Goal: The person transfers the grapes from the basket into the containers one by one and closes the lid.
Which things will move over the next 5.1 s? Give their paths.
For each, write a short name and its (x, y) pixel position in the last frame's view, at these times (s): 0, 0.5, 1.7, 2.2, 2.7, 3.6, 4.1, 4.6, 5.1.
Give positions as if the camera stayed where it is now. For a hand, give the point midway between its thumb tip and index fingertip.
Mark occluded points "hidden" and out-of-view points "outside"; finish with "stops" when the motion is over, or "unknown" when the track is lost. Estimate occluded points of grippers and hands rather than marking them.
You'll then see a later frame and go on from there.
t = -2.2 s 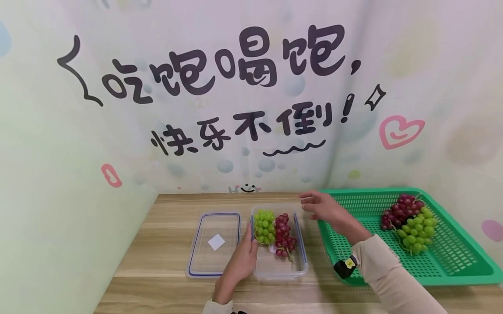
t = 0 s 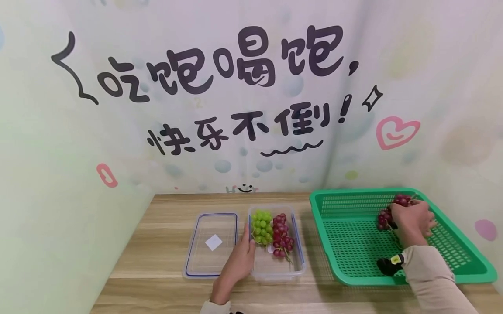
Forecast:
green grape bunch: (413, 232) (413, 232) hidden hidden (402, 229) (396, 216) (383, 205) (365, 199) (340, 198)
right hand: (406, 204) (414, 215) unknown

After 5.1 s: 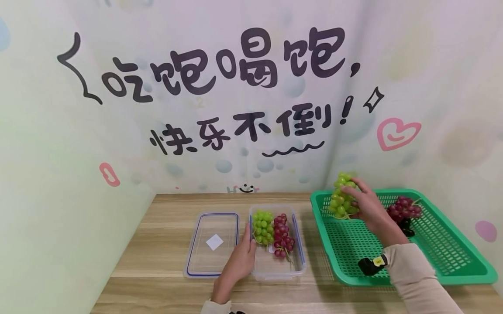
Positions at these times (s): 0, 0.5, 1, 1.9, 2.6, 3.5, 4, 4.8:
green grape bunch: (343, 198) (329, 201) (314, 207) (290, 221) (278, 231) (272, 252) stops
right hand: (344, 180) (329, 184) (312, 189) (286, 204) (274, 214) (263, 235) (262, 239) (267, 241)

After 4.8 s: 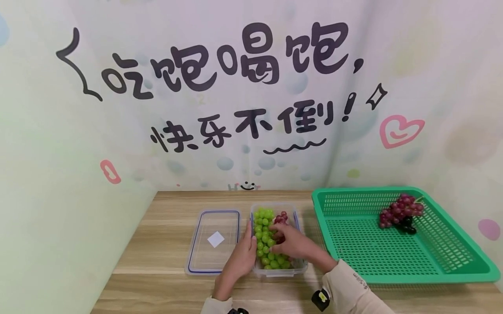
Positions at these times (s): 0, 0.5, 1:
right hand: (268, 239) (279, 225) (307, 199)

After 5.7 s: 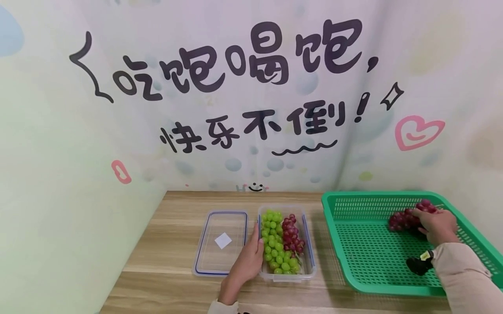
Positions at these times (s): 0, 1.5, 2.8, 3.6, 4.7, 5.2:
red grape bunch: (410, 217) (403, 197) (399, 191) (390, 187) (367, 186) (354, 190)
right hand: (419, 212) (406, 190) (402, 178) (392, 175) (368, 173) (353, 176)

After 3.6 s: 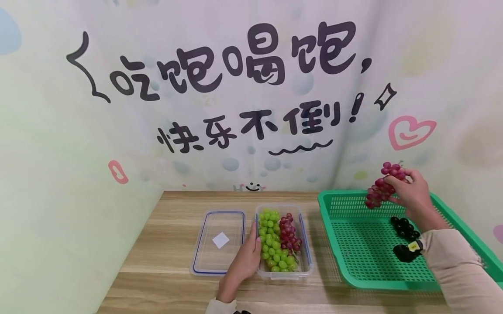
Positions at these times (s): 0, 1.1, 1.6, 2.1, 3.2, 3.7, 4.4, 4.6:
red grape bunch: (384, 185) (362, 184) (350, 188) (336, 194) (318, 204) (309, 207) (298, 215) (295, 217)
right hand: (386, 173) (362, 172) (349, 175) (336, 180) (317, 190) (307, 193) (297, 199) (295, 200)

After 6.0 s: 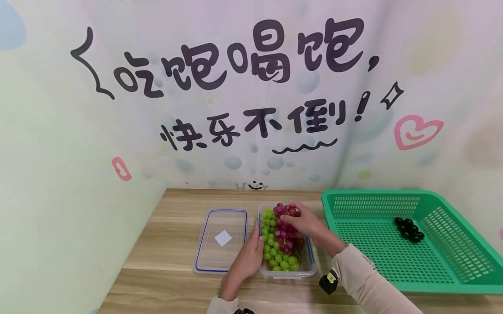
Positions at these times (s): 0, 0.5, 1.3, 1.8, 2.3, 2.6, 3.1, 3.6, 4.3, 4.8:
right hand: (282, 212) (282, 211) (294, 207) (302, 199) (317, 191) (327, 190) (347, 187) (361, 186) (372, 191) (383, 197)

